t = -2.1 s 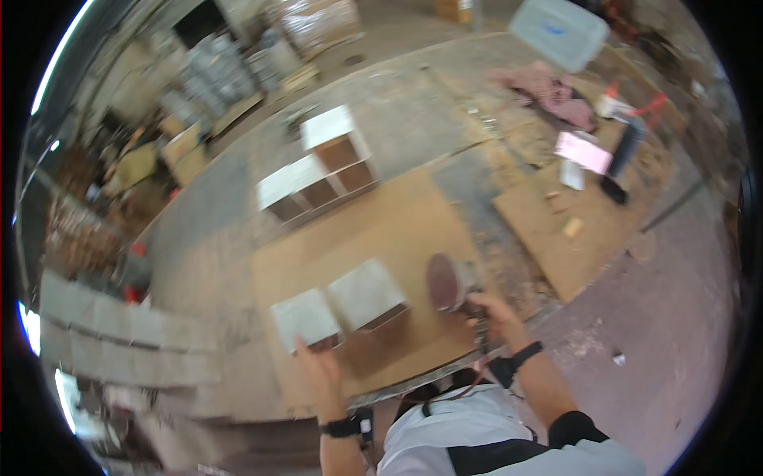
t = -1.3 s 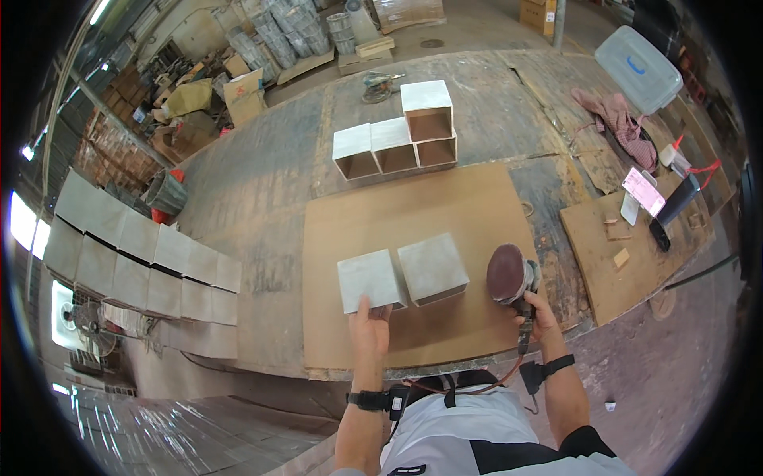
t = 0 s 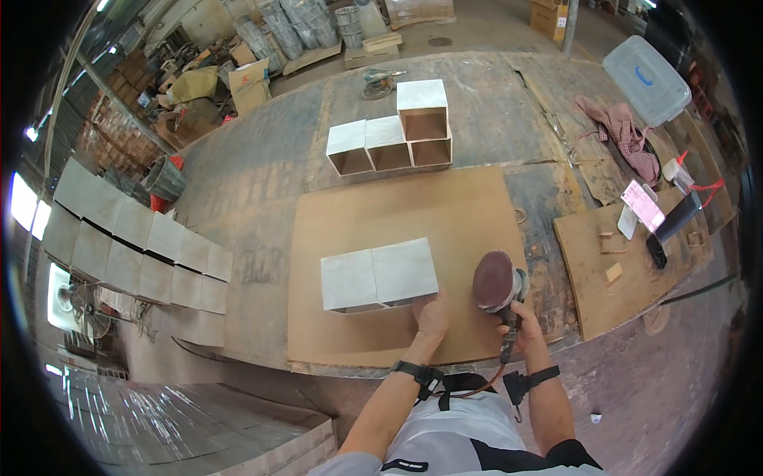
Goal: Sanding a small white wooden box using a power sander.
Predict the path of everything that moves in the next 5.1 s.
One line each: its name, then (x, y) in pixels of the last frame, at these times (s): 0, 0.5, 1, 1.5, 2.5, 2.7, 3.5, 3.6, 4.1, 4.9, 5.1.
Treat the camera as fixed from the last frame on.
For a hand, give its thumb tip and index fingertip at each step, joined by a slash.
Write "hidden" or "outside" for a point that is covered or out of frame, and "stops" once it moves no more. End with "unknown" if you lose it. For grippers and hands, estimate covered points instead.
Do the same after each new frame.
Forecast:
round power sander: (500, 283) (500, 284) (500, 284) (507, 279) (596, 247) (478, 282) (397, 270) (374, 307) (329, 239) (458, 299) (431, 303)
small white wooden box: (349, 282) (349, 282) (351, 282) (363, 285) (391, 298) (392, 299) (382, 307) (375, 297) (396, 314) (397, 306) (389, 307)
small white wooden box: (405, 271) (407, 273) (407, 273) (421, 275) (455, 288) (455, 290) (469, 286) (465, 293) (460, 294) (454, 295) (459, 283)
left hand: (438, 297)/(433, 284) (400, 317)/(376, 313) (399, 301)/(386, 291) (407, 307)/(399, 313) (436, 321)/(430, 305) (440, 323)/(433, 305) (452, 324)/(435, 296) stops
right hand: (514, 302)/(503, 301) (515, 303)/(504, 301) (515, 302)/(505, 297) (518, 297)/(507, 297) (591, 310)/(637, 239) (488, 321)/(534, 245) (408, 307)/(401, 260) (394, 326)/(383, 278) (357, 284)/(331, 224) (470, 335)/(483, 285) (454, 331)/(451, 283)

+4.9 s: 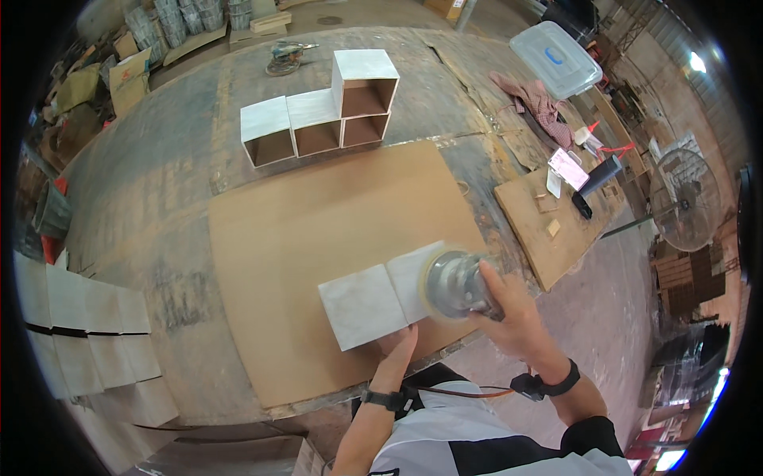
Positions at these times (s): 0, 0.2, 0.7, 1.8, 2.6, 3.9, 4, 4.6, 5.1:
round power sander: (455, 286) (428, 297) (440, 265) (474, 260) (402, 270) (426, 296) (440, 284) (347, 318) (530, 235)
small white wooden box: (362, 308) (355, 313) (359, 309) (359, 301) (362, 305) (359, 301) (365, 298) (338, 283) (333, 300)
small white wooden box: (411, 280) (415, 267) (410, 288) (418, 275) (428, 277) (416, 260) (413, 266) (413, 276) (395, 276)
left hand: (414, 318)/(393, 295) (416, 312)/(392, 291) (412, 316)/(390, 294) (410, 319)/(388, 298) (415, 309)/(396, 282) (410, 303)/(394, 285) (412, 305)/(396, 287) (402, 314)/(384, 295) (381, 309)/(368, 294)
right hand: (477, 317)/(484, 265) (457, 318)/(451, 271) (456, 302)/(454, 250) (478, 304)/(481, 254) (426, 301)/(411, 260) (450, 324)/(434, 284) (453, 320)/(442, 279) (376, 342)/(351, 298) (534, 258)/(552, 222)

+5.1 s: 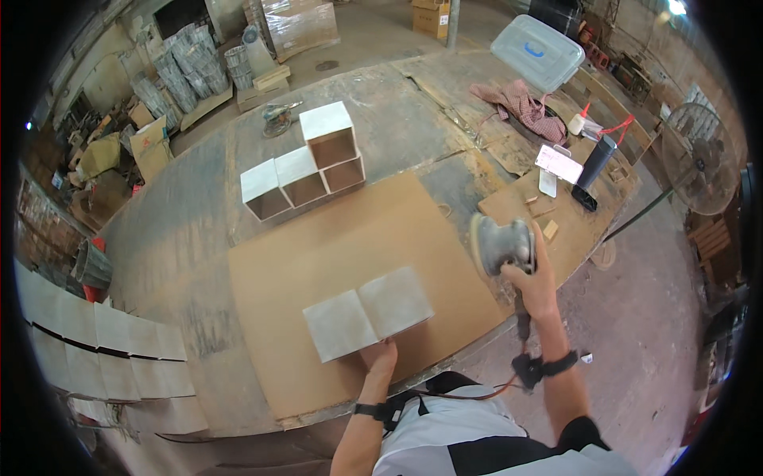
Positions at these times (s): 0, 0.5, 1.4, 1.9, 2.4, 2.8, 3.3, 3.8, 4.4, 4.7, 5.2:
round power sander: (502, 245) (491, 260) (495, 249) (506, 256) (512, 249) (489, 240) (470, 247) (349, 334) (345, 283) (345, 284) (332, 325)
small white wooden box: (340, 326) (297, 337) (309, 326) (377, 298) (386, 300) (385, 298) (402, 292) (413, 285) hidden hidden hidden
small white wooden box: (396, 301) (352, 315) (363, 310) (313, 319) (333, 328) (332, 325) (346, 319) (348, 323) hidden hidden hidden
left hand: (385, 332)/(372, 319) (326, 349)/(332, 337) (347, 333)/(335, 323) (348, 336)/(350, 320) (370, 343)/(381, 335) (389, 335)/(364, 329) (395, 327)/(375, 315) (411, 325)/(385, 304) unknown
right hand: (508, 267)/(526, 226) (524, 282)/(498, 283) (511, 268)/(488, 267) (527, 274)/(505, 276) (534, 267)/(517, 270) (521, 259)/(500, 256) (488, 287)/(507, 205) (384, 352)/(350, 318) (365, 314)/(340, 272) (367, 317)/(340, 274) (367, 346)/(329, 310)

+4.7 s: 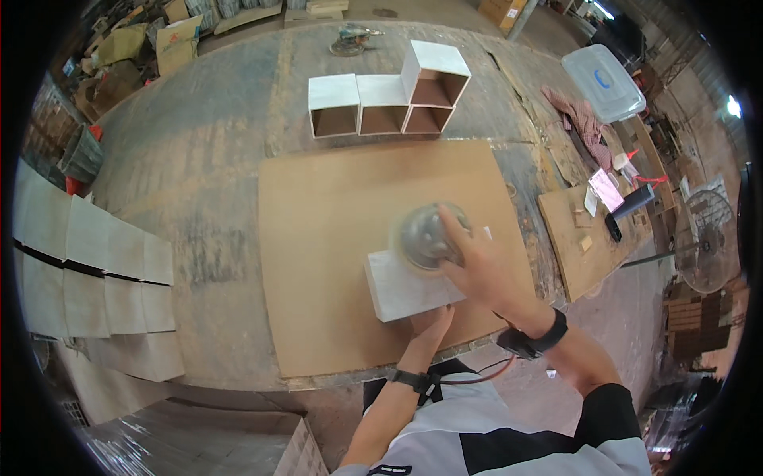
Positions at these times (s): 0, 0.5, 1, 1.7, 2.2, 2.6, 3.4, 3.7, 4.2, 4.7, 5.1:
round power sander: (433, 237) (410, 280) (395, 296) (447, 278) (482, 266) (497, 267) (484, 284) (475, 249) (470, 249) (475, 264) (572, 222)
small white wooden box: hidden hidden hidden hidden (434, 257) (440, 261) (442, 253) (430, 275) (432, 284) (432, 263) (436, 262)
right hand: (443, 278)/(435, 224) (438, 310)/(420, 262) (429, 315)/(415, 267) (463, 303)/(463, 253) (495, 292)/(501, 245) (506, 298)/(512, 249) (505, 297)/(508, 250) (492, 275)/(492, 227) (492, 268)/(492, 218) (498, 282)/(496, 236) (577, 243)/(598, 206)

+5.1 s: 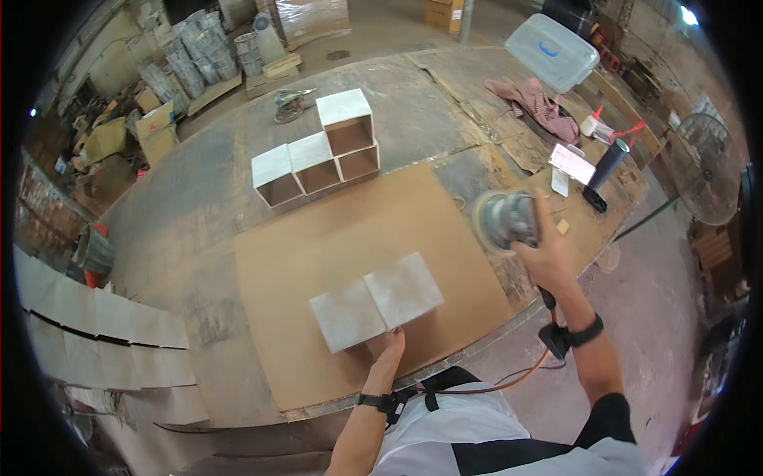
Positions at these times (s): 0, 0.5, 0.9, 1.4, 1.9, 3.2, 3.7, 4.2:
round power sander: (507, 220) (499, 264) (476, 262) (456, 260) (452, 259) (450, 275) (457, 267) (465, 268)
small white wooden box: (404, 290) (379, 300) (344, 340) (302, 378) (280, 457) (138, 408) (139, 412) hidden
small white wooden box: (348, 315) (324, 323) (266, 359) hidden hidden hidden hidden hidden
left hand: (395, 324)/(382, 313) (371, 329)/(356, 320) (290, 375)/(300, 343) (327, 401)/(316, 391) (298, 474)/(283, 471) (133, 414)/(132, 409) (135, 420)/(135, 414) (168, 451)/(165, 450)
right hand: (520, 240)/(533, 192) (511, 282)/(495, 282) (489, 275)/(474, 282) (474, 266)/(461, 271) (468, 263)/(462, 275) (445, 293)/(443, 285) (457, 286)/(452, 279) (476, 285)/(478, 276)

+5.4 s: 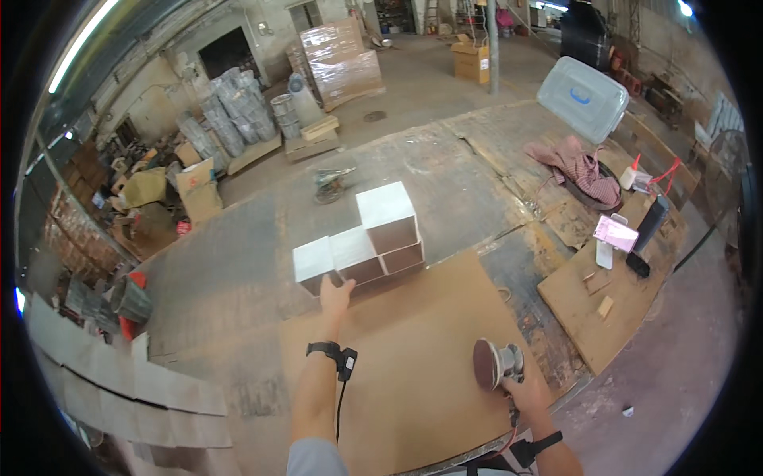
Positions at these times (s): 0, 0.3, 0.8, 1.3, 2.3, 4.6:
round power sander: (497, 363) (498, 368) (500, 364) (497, 359) (500, 359) (568, 329)
small white wooden box: (315, 267) (314, 263) (289, 304) (375, 402) (377, 400) (399, 398)
small white wooden box: (355, 256) (356, 254) (339, 287) (430, 379) (432, 377) (455, 369)
left hand: (353, 279)/(327, 273) (349, 273)/(344, 277) (326, 314)/(320, 308) (423, 407)/(410, 399) (426, 407)/(411, 397) (448, 408)/(440, 404)
right hand: (506, 378)/(517, 355) (506, 385)/(513, 371) (508, 378)/(513, 366) (512, 370)/(511, 351) (513, 372)/(515, 348) (597, 356)/(585, 328)

